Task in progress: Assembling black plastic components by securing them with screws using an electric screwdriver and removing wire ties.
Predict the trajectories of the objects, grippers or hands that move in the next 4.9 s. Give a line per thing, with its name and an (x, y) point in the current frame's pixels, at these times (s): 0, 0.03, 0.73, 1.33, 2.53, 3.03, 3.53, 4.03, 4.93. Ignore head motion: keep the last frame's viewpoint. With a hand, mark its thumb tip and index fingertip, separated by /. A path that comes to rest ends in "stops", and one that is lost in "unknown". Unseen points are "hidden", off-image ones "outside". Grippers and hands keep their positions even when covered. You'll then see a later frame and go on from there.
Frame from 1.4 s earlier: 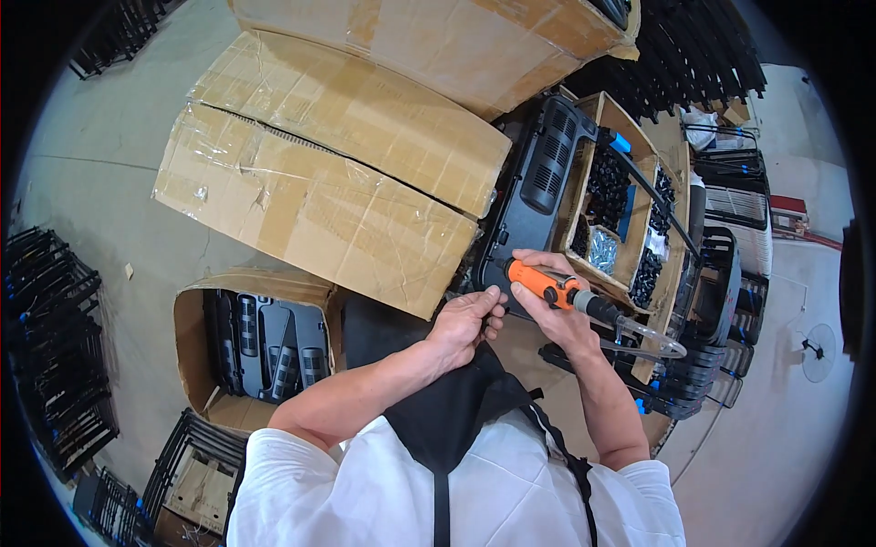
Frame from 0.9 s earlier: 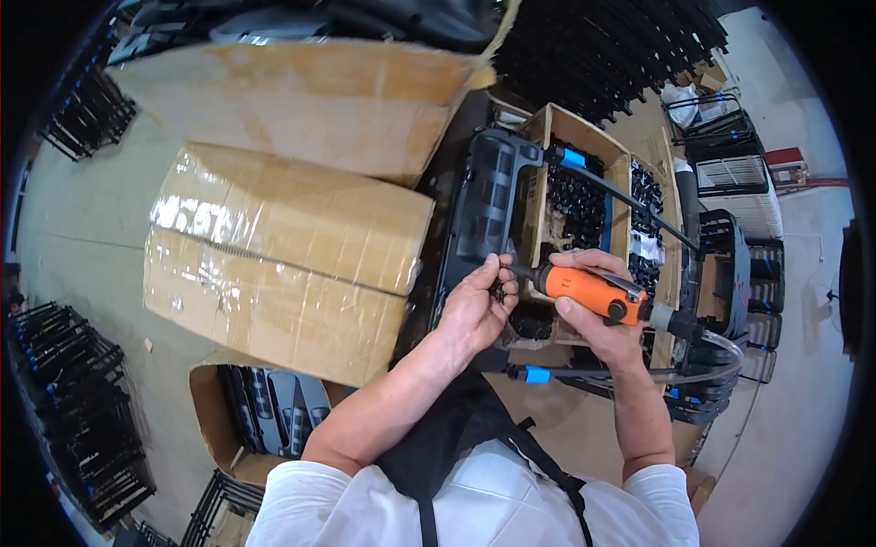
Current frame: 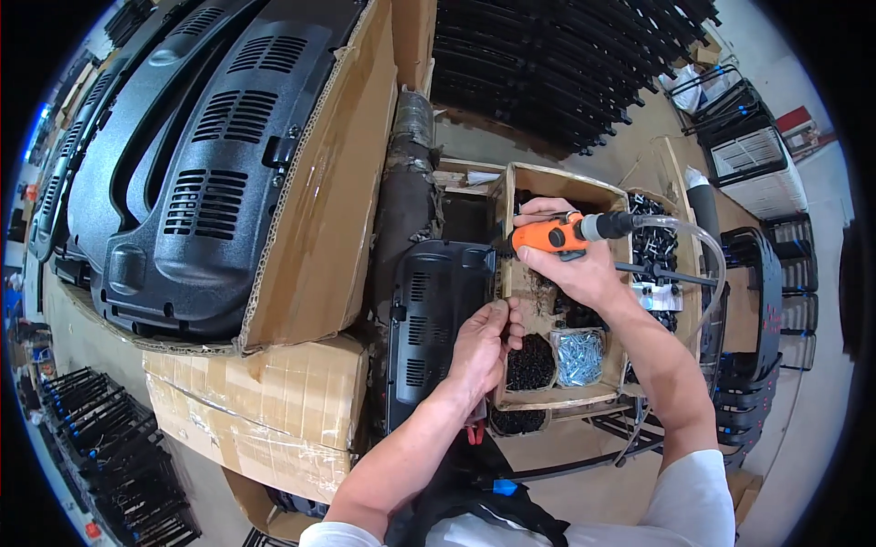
orange power screwdriver: (556, 235) (554, 233) (540, 229) (541, 237) (484, 219) (479, 280) (446, 270) (431, 262) outside
left hand: (506, 303)/(521, 304) (503, 302)/(518, 303) (481, 268)/(497, 272) (458, 252)/(472, 250) (434, 296)/(452, 296) (413, 284)/(428, 281) (414, 281)/(423, 274) (462, 363)/(477, 356) (530, 411)/(531, 405)
right hand: (527, 254)/(531, 213) (524, 252)/(527, 212) (515, 251)/(511, 224) (508, 265)/(507, 211) (460, 251)/(457, 211) (449, 313)/(442, 254) (415, 302)/(410, 255) (404, 296)/(401, 267) outside/(681, 537)

